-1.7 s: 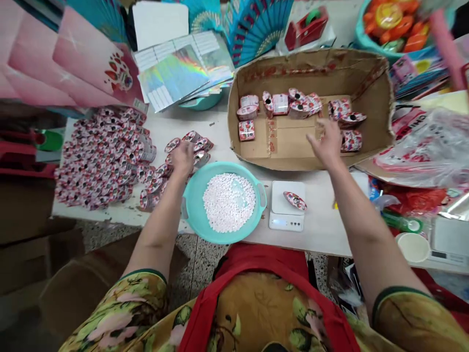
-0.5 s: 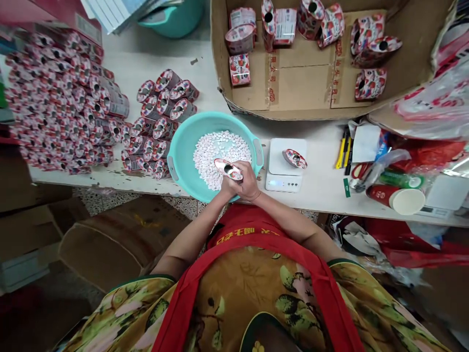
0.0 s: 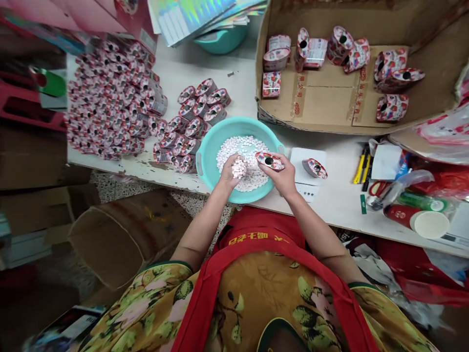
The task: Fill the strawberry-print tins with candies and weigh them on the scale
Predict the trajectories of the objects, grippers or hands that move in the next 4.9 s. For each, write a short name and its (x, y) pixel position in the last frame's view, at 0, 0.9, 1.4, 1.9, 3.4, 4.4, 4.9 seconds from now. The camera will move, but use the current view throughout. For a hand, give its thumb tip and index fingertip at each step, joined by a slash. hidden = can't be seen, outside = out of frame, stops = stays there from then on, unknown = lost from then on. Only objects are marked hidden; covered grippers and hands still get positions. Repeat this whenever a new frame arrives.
strawberry-print tin: (314, 168) (314, 168) (314, 168) (314, 168) (320, 170) (225, 102) (221, 104)
strawberry-print tin: (269, 161) (250, 167) (254, 167) (257, 169) (319, 203) (308, 163) (308, 163)
left hand: (238, 152)/(240, 159) (238, 138)/(237, 152) (242, 135)/(243, 151) (243, 134)/(247, 151) (310, 167)/(314, 168) (228, 107)/(226, 109) (261, 146)/(260, 145)
right hand: (261, 166)/(267, 155) (246, 174)/(247, 164) (249, 173)/(250, 163) (249, 173)/(250, 163) (311, 205)/(316, 197) (324, 111)/(337, 96) (309, 43)/(318, 39)

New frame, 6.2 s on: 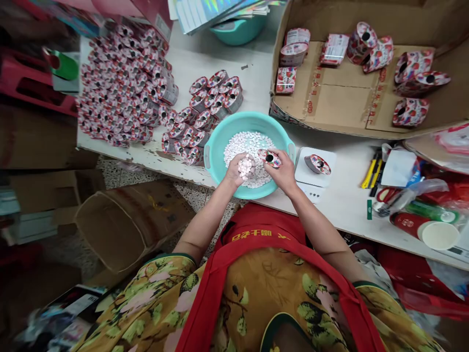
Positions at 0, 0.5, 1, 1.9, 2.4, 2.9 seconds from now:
strawberry-print tin: (270, 158) (255, 165) (259, 165) (267, 165) (265, 164) (333, 182)
left hand: (247, 154)/(251, 160) (243, 140)/(243, 149) (248, 134)/(248, 148) (243, 124)/(251, 144) (264, 140)/(263, 155) (314, 139)/(307, 147)
right hand: (266, 165)/(267, 151) (248, 171)/(250, 162) (252, 171)/(254, 162) (258, 170)/(262, 158) (258, 168)/(260, 158) (319, 183)/(328, 173)

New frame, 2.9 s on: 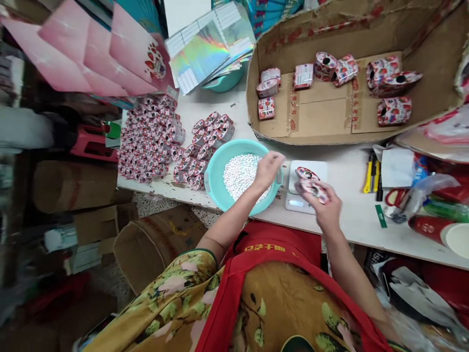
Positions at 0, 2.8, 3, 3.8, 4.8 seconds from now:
strawberry-print tin: (314, 191) (309, 177) stops
strawberry-print tin: (266, 108) (253, 180) (258, 177) (252, 173) (241, 182)
right hand: (302, 193)/(311, 183) (255, 186)/(254, 173) (256, 183)/(260, 171) (252, 177)/(258, 163) (243, 188)/(242, 178)

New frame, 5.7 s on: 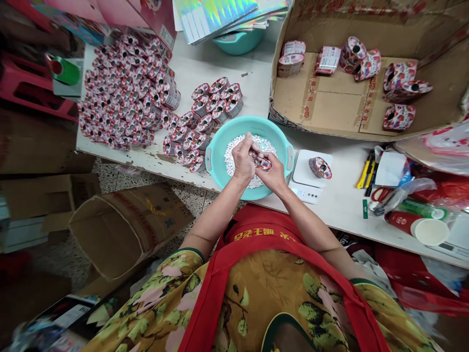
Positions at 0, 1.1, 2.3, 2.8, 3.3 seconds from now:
strawberry-print tin: (320, 167) (314, 157) (278, 166) (163, 162) (180, 154)
strawberry-print tin: (262, 162) (342, 175) (319, 165) stops
left hand: (247, 129)/(255, 149) (307, 160)/(306, 160) (268, 168)/(268, 167) (169, 168)/(168, 173) (174, 148)/(178, 161)
right hand: (255, 167)/(257, 158) (332, 176)/(341, 172) (268, 173)/(278, 163) (322, 163)/(330, 157) (321, 176)/(339, 169)

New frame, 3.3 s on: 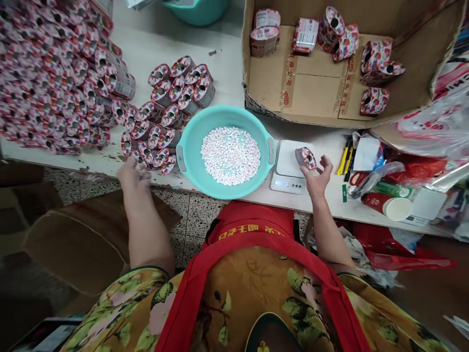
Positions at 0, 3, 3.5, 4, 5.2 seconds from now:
strawberry-print tin: (374, 101) (377, 96) (268, 159) (248, 160) (242, 160)
left hand: (136, 146)/(143, 162) (253, 167)/(250, 158) (236, 166)/(228, 159) (254, 167)/(251, 166) (228, 136)/(228, 146)
right hand: (304, 165)/(321, 157) (374, 84)/(366, 86) (260, 168)/(265, 148) (245, 167)/(249, 154) (236, 171)/(237, 159)

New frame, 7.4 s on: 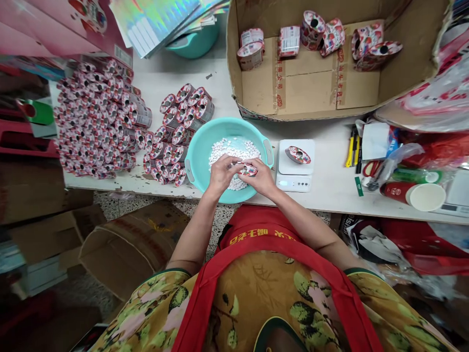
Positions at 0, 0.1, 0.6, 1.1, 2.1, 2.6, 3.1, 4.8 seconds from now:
strawberry-print tin: (298, 154) (298, 154) (298, 154) (300, 157) (206, 141) hidden hidden hidden
strawberry-print tin: (245, 169) (247, 172) (288, 187) (320, 186) (305, 156) (302, 156) (303, 151) hidden
strawberry-print tin: (251, 55) (251, 55) (251, 55) (251, 55) (251, 55) (251, 55) (251, 55) (250, 165)
left hand: (241, 165)/(241, 162) (242, 166)/(242, 165) (270, 154)/(270, 157) (296, 157)/(303, 158) (205, 151)/(204, 151) unknown
right hand: (241, 175)/(242, 165) (241, 177)/(242, 166) (282, 191)/(287, 179) (314, 187)/(322, 180) (298, 161)/(309, 151) (325, 165)/(329, 161) (295, 157)/(305, 150) (245, 175)/(251, 163)

